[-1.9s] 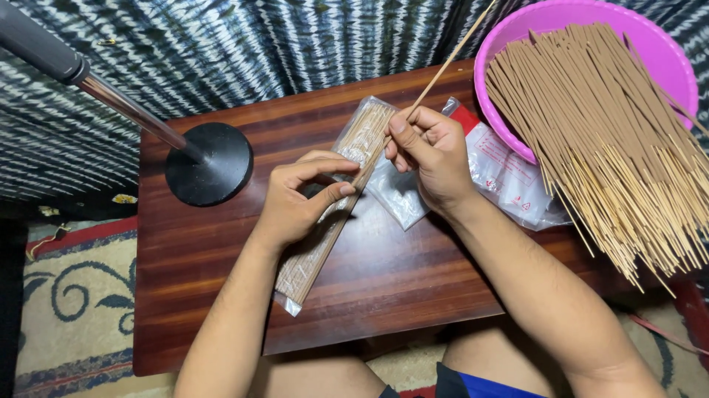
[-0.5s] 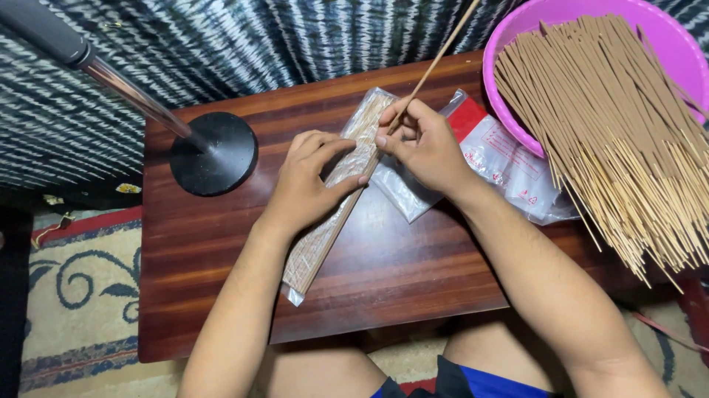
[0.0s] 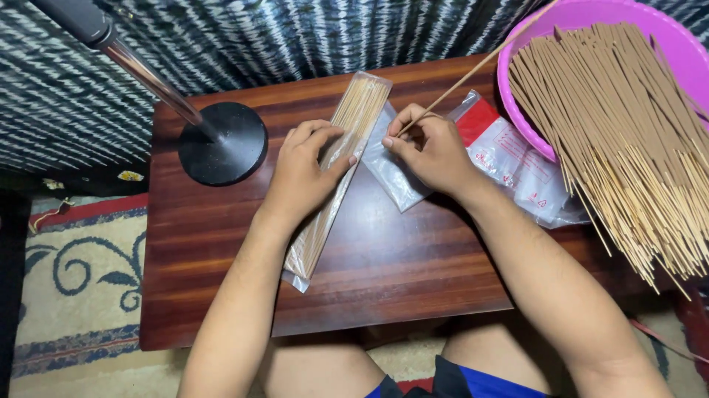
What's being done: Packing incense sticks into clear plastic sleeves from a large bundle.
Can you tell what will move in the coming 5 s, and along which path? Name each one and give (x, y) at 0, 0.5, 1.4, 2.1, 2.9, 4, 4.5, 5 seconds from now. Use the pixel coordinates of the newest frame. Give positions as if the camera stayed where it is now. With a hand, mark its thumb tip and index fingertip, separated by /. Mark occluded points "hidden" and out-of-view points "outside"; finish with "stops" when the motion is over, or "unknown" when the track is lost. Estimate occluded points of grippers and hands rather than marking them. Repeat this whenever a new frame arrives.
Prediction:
clear plastic sleeve filled with incense sticks: (336, 182) (326, 181) (330, 223) (331, 222) (301, 187) (257, 220) stops
single brown incense stick: (477, 67) (429, 67) (482, 50) (488, 47) (482, 60) (464, 50) (464, 75) (456, 72)
left hand: (352, 162)/(344, 134) (339, 159)/(337, 129) (356, 219)/(360, 166) (364, 232)/(354, 155) (315, 188)/(331, 150) (321, 168)/(324, 156) (334, 159)/(331, 157) (341, 161)/(338, 161)
right hand: (385, 141)/(391, 134) (380, 154)/(379, 146) (393, 121)/(396, 117) (395, 115)/(402, 105) (407, 108)/(411, 93) (380, 137)/(390, 100) (377, 133)/(375, 126) (364, 151)/(366, 139)

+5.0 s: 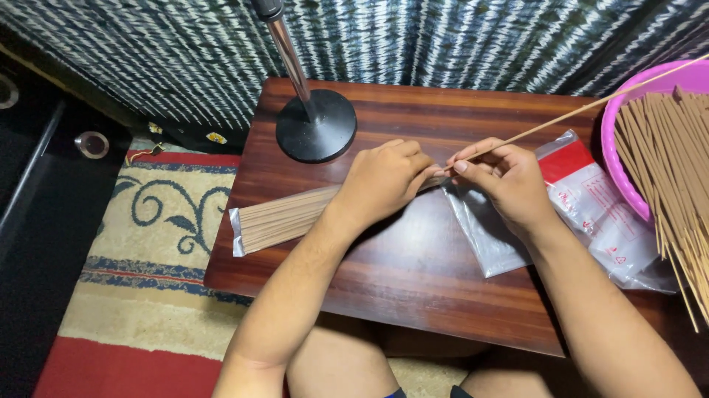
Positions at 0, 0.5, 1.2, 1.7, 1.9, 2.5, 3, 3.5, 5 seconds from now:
single brown incense stick: (576, 112) (583, 110) (502, 140) (481, 147) (457, 154) (429, 149) (429, 153) hidden hidden
left hand: (432, 169)/(427, 169) (433, 172)/(423, 172) (433, 168)/(422, 165) (431, 165)/(422, 165) (430, 164)/(420, 164) (422, 156)/(412, 155) (423, 157)/(412, 156) (429, 159)/(416, 163) (432, 163)/(426, 168)
right hand: (455, 165)/(460, 155) (494, 139)/(500, 116) (555, 121)/(576, 101) (550, 122)/(628, 96) (538, 128)/(601, 97) (487, 146)/(500, 106) (450, 174)/(445, 142) (449, 175)/(440, 148) (443, 177)/(436, 173)

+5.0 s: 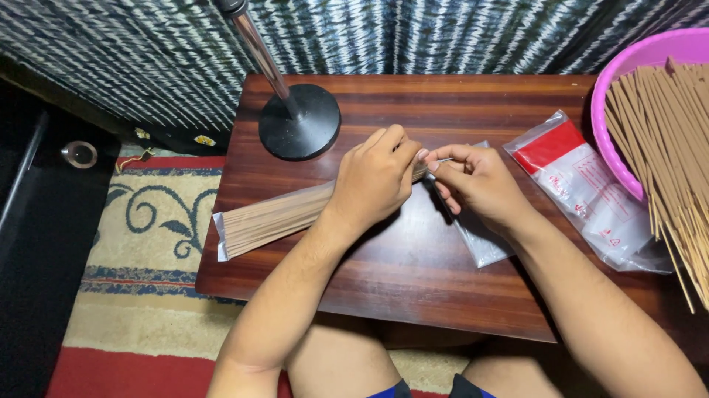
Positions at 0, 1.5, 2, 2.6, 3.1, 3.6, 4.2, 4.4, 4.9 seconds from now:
single brown incense stick: hidden hidden hidden hidden hidden (588, 149) (476, 155) (456, 144) (397, 163)
left hand: (417, 152)/(412, 158) (424, 152)/(416, 153) (425, 156)/(417, 157) (425, 157)/(420, 155) (426, 159)/(420, 157) (432, 161)/(420, 159) (409, 125)/(420, 103) (385, 108)/(397, 103) (339, 89)/(290, 57)
right hand: (430, 166)/(423, 162) (614, 126)/(673, 111) (617, 132)/(684, 104) (674, 149)/(691, 105) (687, 138)/(706, 100) (570, 110)/(560, 94) (470, 158)/(455, 141) (466, 151)/(455, 133) (423, 190)/(420, 196)

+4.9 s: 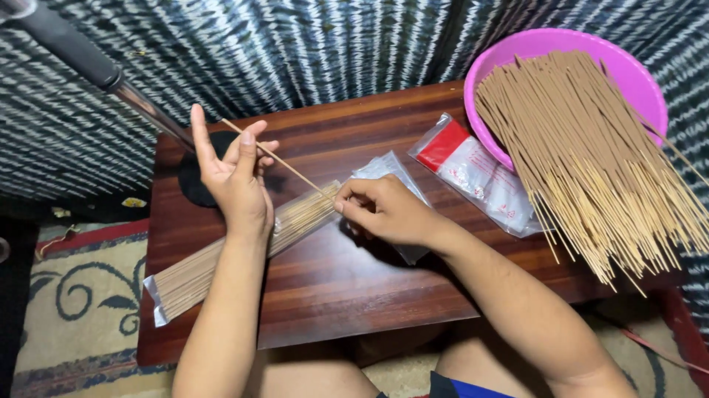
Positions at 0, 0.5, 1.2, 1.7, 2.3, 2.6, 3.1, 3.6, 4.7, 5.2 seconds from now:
single brown incense stick: (316, 188) (330, 229) (338, 245) (317, 233) (297, 204) (289, 146) (298, 114) (268, 118) (291, 122) (273, 119)
left hand: (247, 134)/(194, 114) (298, 152)/(292, 132) (287, 143)/(301, 155) (241, 135)/(261, 144) (238, 136)/(261, 145) (288, 144)/(300, 153) (321, 160)/(326, 170) (279, 144)/(292, 151) (306, 152)/(314, 160) (292, 149)/(297, 158)
right hand: (341, 207)/(341, 214) (321, 209)/(321, 221) (321, 217)/(319, 221) (319, 240)/(316, 240) (323, 250)/(326, 256) (324, 212)/(321, 215) (332, 189)/(327, 189) (318, 238)/(315, 239) (324, 206)/(320, 209) (324, 213)/(321, 212)

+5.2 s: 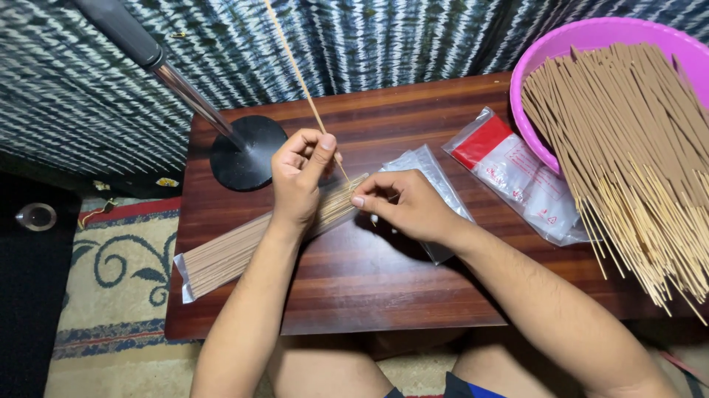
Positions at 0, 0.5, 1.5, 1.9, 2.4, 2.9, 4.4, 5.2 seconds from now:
single brown incense stick: (312, 105) (298, 101) (347, 108) (422, 89) (441, 78) (482, 84) (495, 112) (423, 112)
left hand: (329, 136)/(333, 145) (316, 130)/(322, 141) (362, 152)/(360, 156) (380, 169)/(378, 166) (385, 179)/(380, 169) (382, 175)/(376, 166) (358, 147)/(360, 150) (315, 129)/(323, 126)
right hand: (357, 203)/(353, 202) (354, 201)/(352, 202) (364, 196)/(363, 190) (388, 153)/(391, 151) (388, 149)/(396, 142) (380, 159)/(389, 151) (434, 113)/(427, 114) (481, 95)/(547, 83)

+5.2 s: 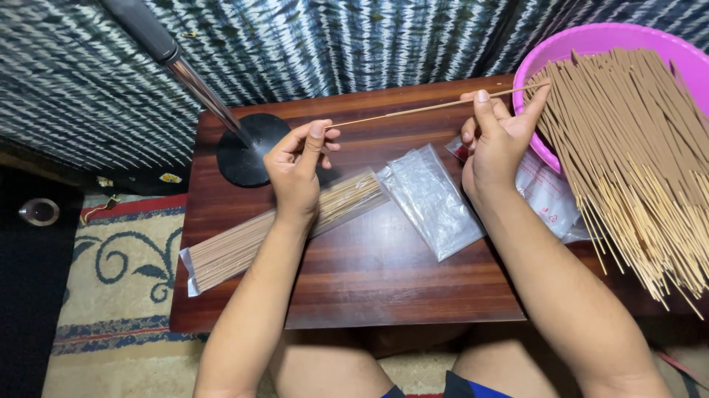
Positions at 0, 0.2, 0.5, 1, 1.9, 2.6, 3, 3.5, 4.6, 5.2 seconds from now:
single brown incense stick: (427, 108) (426, 107) (421, 109) (399, 126) (396, 133) (357, 155) (300, 186) (263, 87) (494, 87) (466, 89)
left hand: (319, 124)/(327, 121) (315, 123)/(325, 119) (335, 129)/(332, 126) (348, 142)/(348, 137) (357, 151)/(357, 144) (364, 159)/(365, 149) (368, 152)/(363, 145) (369, 153)/(365, 147) (377, 159)/(371, 174) (373, 159)/(363, 168)
right hand: (484, 92)/(551, 80) (484, 89)/(562, 79) (480, 93)/(555, 80) (447, 107)/(526, 63) (445, 112)/(512, 64) (422, 127)/(465, 71) (410, 134)/(401, 119) (378, 168)/(372, 162) (470, 94)/(462, 98) (434, 107)/(439, 87)

